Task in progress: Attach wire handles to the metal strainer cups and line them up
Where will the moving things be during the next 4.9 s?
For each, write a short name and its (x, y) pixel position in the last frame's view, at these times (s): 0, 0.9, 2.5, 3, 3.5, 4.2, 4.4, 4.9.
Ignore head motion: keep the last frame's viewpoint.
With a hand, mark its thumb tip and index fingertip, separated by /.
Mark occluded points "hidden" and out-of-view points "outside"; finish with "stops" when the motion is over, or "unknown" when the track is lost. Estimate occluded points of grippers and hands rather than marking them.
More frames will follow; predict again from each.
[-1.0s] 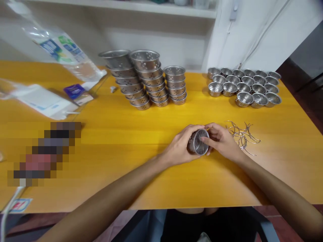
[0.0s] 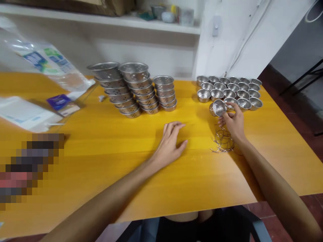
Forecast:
perforated steel strainer cup: (164, 82) (164, 82) hidden (183, 130) (185, 136) (191, 145) (191, 145) (192, 147)
right hand: (221, 111)/(223, 106) (218, 115)/(217, 110) (220, 128)/(215, 125) (217, 127)/(213, 127) (214, 126)/(211, 125) (200, 137)/(194, 137) stops

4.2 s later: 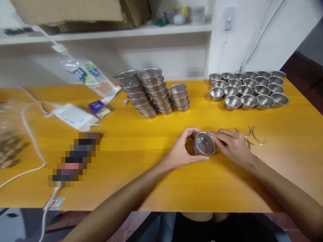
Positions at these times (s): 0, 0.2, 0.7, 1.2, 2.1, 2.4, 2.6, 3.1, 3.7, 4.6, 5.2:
perforated steel strainer cup: (204, 144) (204, 145) (205, 146) (202, 148) (200, 148) (198, 149) (197, 150) (196, 150) (198, 144) (215, 103) (217, 103)
curved wire handle: (207, 138) (207, 138) (208, 140) (204, 144) (206, 149) (203, 150) (201, 150) (200, 150) (202, 140) hidden hidden
left hand: (210, 161)/(200, 134) (210, 162)/(200, 135) (211, 162)/(204, 138) (206, 159)/(208, 142) (198, 162)/(206, 144) (205, 167)/(205, 145) (204, 165)/(204, 146) (201, 164)/(203, 147) (207, 156)/(203, 136) (194, 136)/(192, 124) (194, 136)/(192, 125)
right hand: (213, 137)/(206, 136) (213, 137)/(207, 136) (212, 138)/(206, 138) (206, 140)/(201, 141) (209, 153)/(198, 144) (203, 155)/(208, 156) (201, 154)/(209, 157) (198, 155)/(208, 158) (206, 140)/(208, 137) (216, 107)/(222, 109) (206, 110)/(206, 105)

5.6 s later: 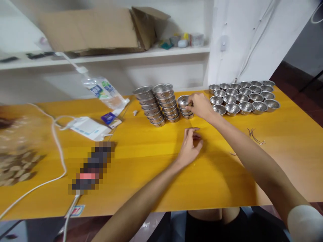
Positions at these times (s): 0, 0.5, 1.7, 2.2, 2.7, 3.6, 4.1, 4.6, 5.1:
perforated steel strainer cup: (184, 102) (186, 99) (208, 143) (209, 145) (209, 145) (206, 145) (207, 151) (212, 151) (216, 153)
curved wire handle: hidden hidden hidden hidden hidden (227, 140) (219, 144) (214, 147) (218, 147)
left hand: (201, 141)/(199, 132) (200, 140)/(199, 131) (211, 153)/(211, 134) (213, 155)/(211, 134) (213, 154)/(210, 135) (209, 154)/(207, 135) (205, 161)/(210, 141) (208, 162)/(214, 141) (217, 165)/(218, 147)
right hand: (186, 107)/(187, 105) (187, 104)/(189, 100) (229, 139)/(224, 139) (227, 139)/(224, 141) (232, 143)/(228, 143) (227, 139)/(225, 139) (223, 142)/(220, 144) (220, 145)/(213, 144) (219, 144)/(215, 143)

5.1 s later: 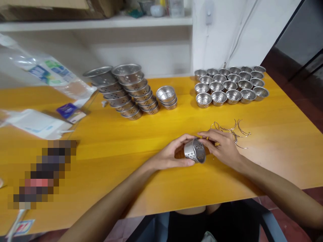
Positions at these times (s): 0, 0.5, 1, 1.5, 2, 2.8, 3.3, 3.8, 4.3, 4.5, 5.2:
perforated steel strainer cup: (195, 151) (195, 149) (195, 148) (190, 144) (188, 144) (188, 143) (188, 143) (188, 143) (187, 143) (188, 144) (190, 138)
curved wire handle: (199, 143) (201, 142) (201, 144) (196, 141) (195, 144) (193, 141) (192, 140) (193, 140) (192, 140) (192, 141) (189, 139)
left hand: (195, 164)/(200, 143) (196, 163)/(198, 142) (197, 162)/(194, 141) (188, 152)/(189, 133) (186, 150)/(189, 134) (186, 149)/(189, 134) (187, 150)/(189, 134) (187, 149)/(189, 135) (186, 149)/(190, 135) (185, 150)/(190, 136) (191, 152)/(186, 129)
right hand: (201, 139)/(197, 138) (199, 137)/(203, 137) (200, 135)/(204, 143) (202, 146)/(191, 136) (194, 152)/(201, 149) (193, 147)/(201, 148) (192, 146)/(198, 149) (192, 147)/(198, 150) (192, 146)/(198, 151) (193, 146)/(198, 151) (197, 138)/(200, 131)

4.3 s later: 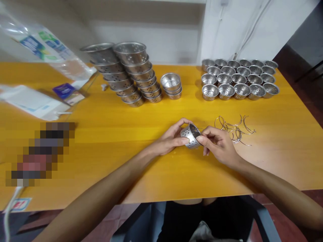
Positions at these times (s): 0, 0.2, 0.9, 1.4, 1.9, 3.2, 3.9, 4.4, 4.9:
perforated steel strainer cup: (191, 136) (191, 137) (194, 130) (223, 109) (272, 102) stops
perforated steel strainer cup: (171, 82) (171, 82) (171, 82) (171, 82) (171, 82) (174, 82) (199, 130) (203, 136) (201, 136)
curved wire handle: hidden hidden hidden hidden hidden hidden (220, 123) (205, 129) (209, 126)
left hand: (190, 141)/(194, 127) (190, 142)/(194, 128) (195, 145)/(190, 121) (198, 145)/(195, 114) (197, 143)/(199, 123) (175, 90)/(179, 88) (196, 143)/(191, 138) (201, 150)/(198, 131) (201, 149)/(196, 130)
right hand: (197, 139)/(202, 144) (197, 139)/(202, 144) (202, 131)/(205, 124) (236, 106)/(238, 105) (279, 106)/(286, 103) (223, 125)/(220, 118) (225, 123)/(221, 122) (210, 130)/(208, 134) (216, 127)/(213, 130)

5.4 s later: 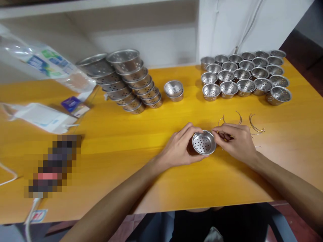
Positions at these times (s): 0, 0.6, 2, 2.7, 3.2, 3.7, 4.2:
perforated steel strainer cup: (204, 143) (201, 143) (200, 141) (201, 133) (205, 136) (265, 97) (261, 98)
curved wire handle: (208, 134) (204, 138) (202, 141) (205, 132) (208, 133) hidden hidden
left hand: (207, 155)/(203, 134) (206, 155)/(206, 136) (204, 152)/(201, 136) (202, 146)/(196, 129) (203, 146)/(201, 138) (201, 141)/(205, 121) (203, 143)/(208, 125)
right hand: (213, 131)/(212, 135) (208, 139)/(201, 139) (202, 149)/(213, 143) (206, 140)/(207, 131) (209, 134)/(212, 127) (269, 94)/(270, 90) (269, 94)/(271, 91)

